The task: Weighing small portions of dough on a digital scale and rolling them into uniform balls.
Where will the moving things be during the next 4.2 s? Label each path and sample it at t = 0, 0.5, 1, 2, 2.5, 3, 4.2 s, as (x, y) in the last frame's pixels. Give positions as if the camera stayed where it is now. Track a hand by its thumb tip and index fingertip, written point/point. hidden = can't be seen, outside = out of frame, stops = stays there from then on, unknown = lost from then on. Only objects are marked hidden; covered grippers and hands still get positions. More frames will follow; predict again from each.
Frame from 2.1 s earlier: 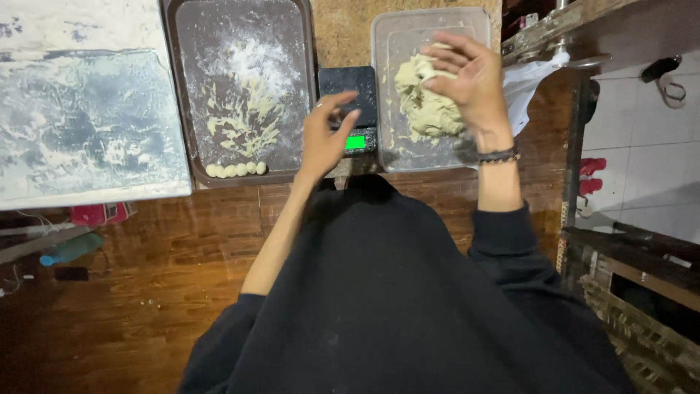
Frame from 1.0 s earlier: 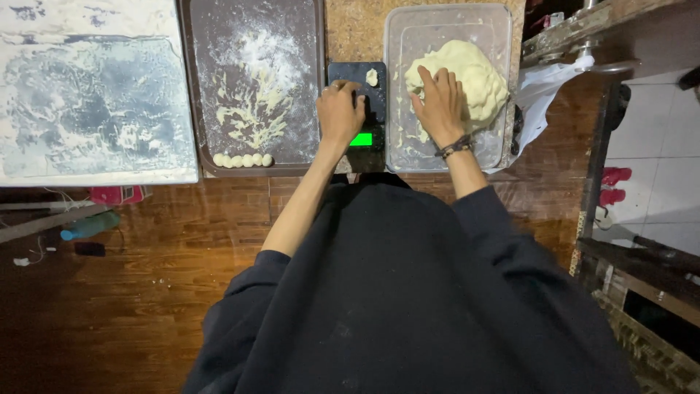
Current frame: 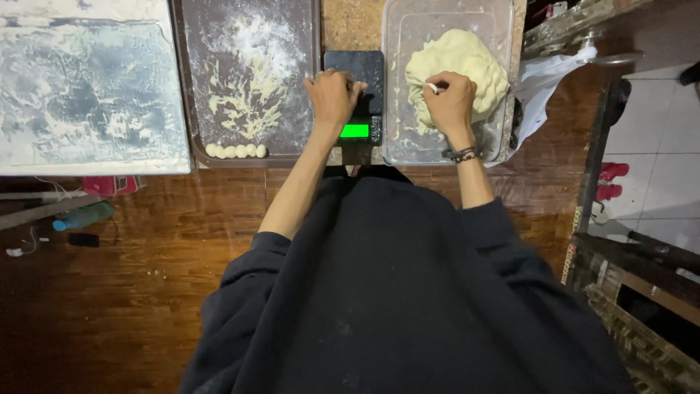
left hand: (367, 85)/(350, 87) (379, 65)/(379, 63) (345, 76)/(346, 69) (360, 79)/(358, 74) (388, 75)/(390, 75) (358, 81)/(365, 75) (351, 78)/(343, 80)
right hand: (428, 86)/(425, 84) (394, 92)/(400, 54) (401, 104)/(408, 79) (411, 88)/(413, 86) (385, 94)/(383, 79) (407, 90)/(412, 72) (414, 85)/(412, 83)

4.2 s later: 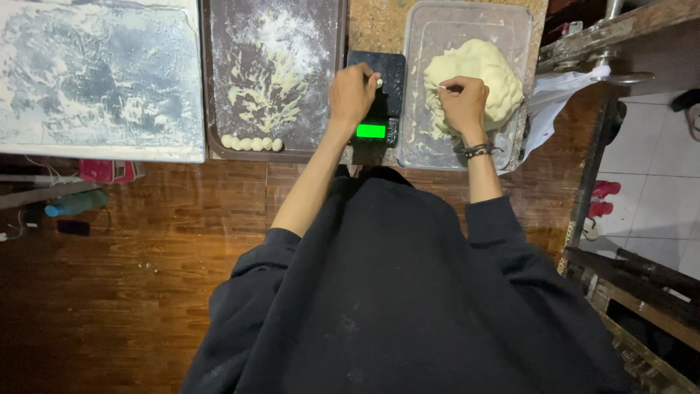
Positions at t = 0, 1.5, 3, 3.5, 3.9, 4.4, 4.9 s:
left hand: (381, 76)/(372, 78) (405, 89)/(411, 83) (365, 85)/(372, 78) (377, 74)/(375, 67) (409, 84)/(407, 82) (368, 83)/(371, 76) (367, 80)/(365, 73)
right hand: (441, 88)/(439, 86) (411, 95)/(417, 83) (444, 92)/(441, 90) (439, 83)/(440, 64) (408, 85)/(413, 67) (435, 94)/(440, 90) (437, 95)/(436, 96)

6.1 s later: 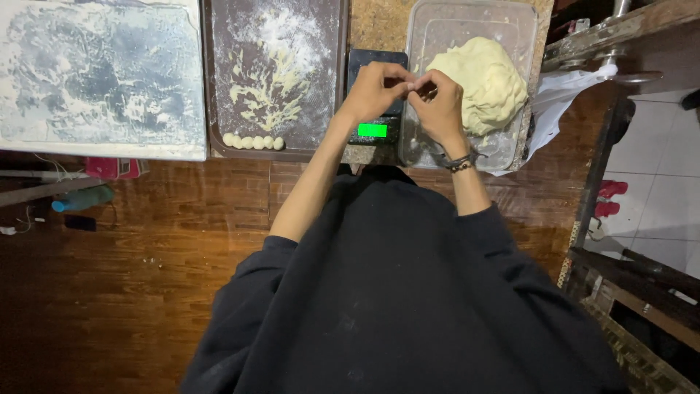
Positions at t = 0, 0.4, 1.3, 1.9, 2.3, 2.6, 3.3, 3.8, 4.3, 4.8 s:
small dough portion: hidden hidden (383, 78) (377, 78) (377, 78) (377, 78) (377, 78) (377, 78) (361, 87) (345, 87)
left hand: (414, 82)/(418, 84) (392, 73)/(386, 72) (383, 73)/(376, 79) (385, 45)/(387, 57) (410, 74)/(408, 77) (401, 76)/(406, 72) (361, 56)/(360, 56) (316, 56)/(320, 53) (301, 64)/(304, 60) (346, 86)/(351, 80)
right hand: (413, 87)/(415, 90) (433, 92)/(446, 87) (435, 94)/(441, 93) (439, 86)/(436, 85) (410, 82)/(404, 78) (405, 78)/(408, 81) (469, 90)/(473, 91) (421, 82)/(427, 81) (372, 90)/(366, 87) (348, 90)/(346, 87)

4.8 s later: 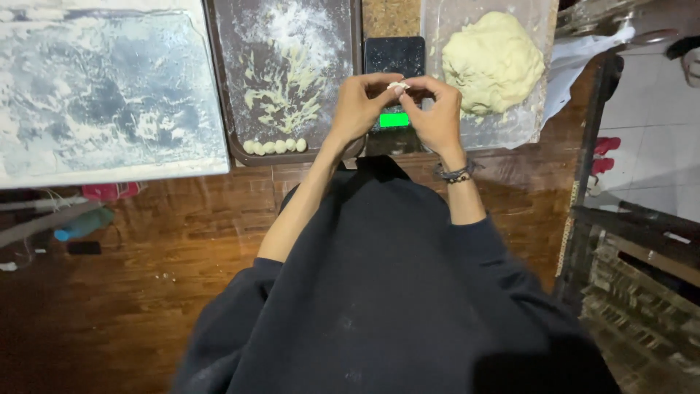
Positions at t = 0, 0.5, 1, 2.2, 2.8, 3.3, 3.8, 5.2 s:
small dough portion: (398, 86) (392, 93) (409, 90) (451, 77) hidden hidden hidden (396, 90)
left hand: (404, 86)/(403, 78) (403, 97)/(407, 86) (420, 90)/(428, 77) (454, 60)/(457, 31) (345, 113)/(383, 44) (325, 88)/(422, 92) (319, 112)/(328, 73) (242, 124)/(299, 102)
right hand: (402, 89)/(399, 86) (406, 96)/(397, 94) (452, 80)/(443, 77) (492, 31)/outside (375, 158)/(373, 78) (335, 140)/(339, 63) (342, 101)/(353, 71) unknown

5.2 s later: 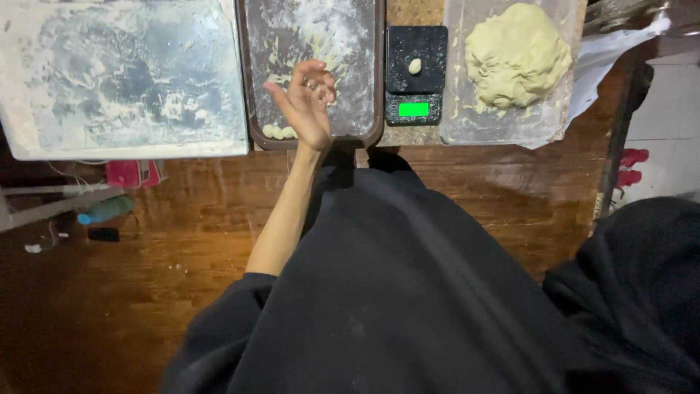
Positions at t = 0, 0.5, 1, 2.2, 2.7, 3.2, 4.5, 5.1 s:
small dough portion: (415, 67) (415, 67) hidden hidden (347, 124) hidden hidden hidden
left hand: (268, 87)/(325, 70) (294, 85)/(342, 73) (420, 77)/(424, 59) (333, 129)/(332, 123) (348, 127)/(343, 121) (380, 114)/(373, 105) (385, 92)/(384, 89) (377, 84)/(376, 79)

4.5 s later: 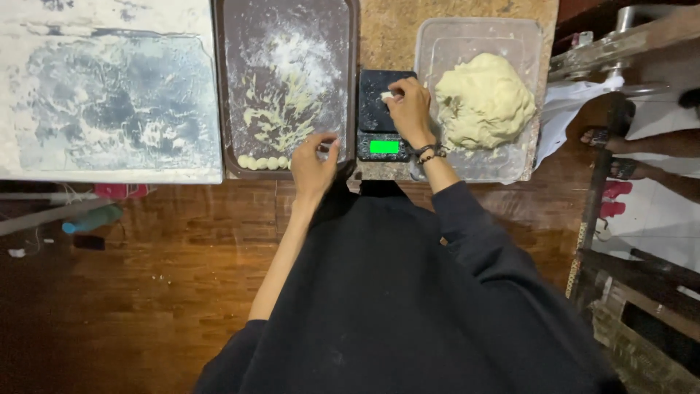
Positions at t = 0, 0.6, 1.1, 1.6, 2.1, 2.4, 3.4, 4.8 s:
left hand: (336, 140)/(336, 136) (330, 130)/(330, 125) (338, 129)/(339, 124) (398, 104)/(391, 96) (390, 98)/(381, 103) (390, 99)/(383, 104) (402, 101)/(396, 104) (394, 100)/(394, 100)
right hand: (387, 97)/(388, 89) (448, 98)/(446, 95) (455, 78)/(451, 75) (402, 110)/(400, 80) (444, 96)/(455, 81) (455, 93)/(456, 89) (471, 105)/(473, 85) (459, 103)/(460, 105)

